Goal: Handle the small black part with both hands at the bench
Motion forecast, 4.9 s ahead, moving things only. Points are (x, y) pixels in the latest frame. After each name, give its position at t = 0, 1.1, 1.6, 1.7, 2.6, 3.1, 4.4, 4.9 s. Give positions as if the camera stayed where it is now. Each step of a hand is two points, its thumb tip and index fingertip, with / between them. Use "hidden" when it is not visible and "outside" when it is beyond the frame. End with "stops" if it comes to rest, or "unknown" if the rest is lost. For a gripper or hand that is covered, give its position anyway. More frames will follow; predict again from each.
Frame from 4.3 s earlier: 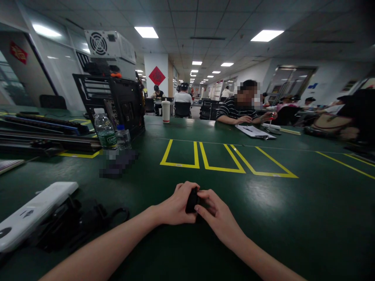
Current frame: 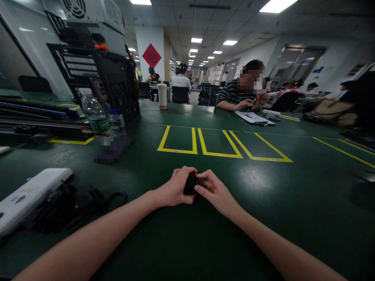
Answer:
right hand: (196, 188)/(197, 180) (198, 186)/(196, 177) (198, 184)/(196, 177) (198, 187)/(197, 178) (198, 182)/(197, 172) (198, 182)/(198, 173) stops

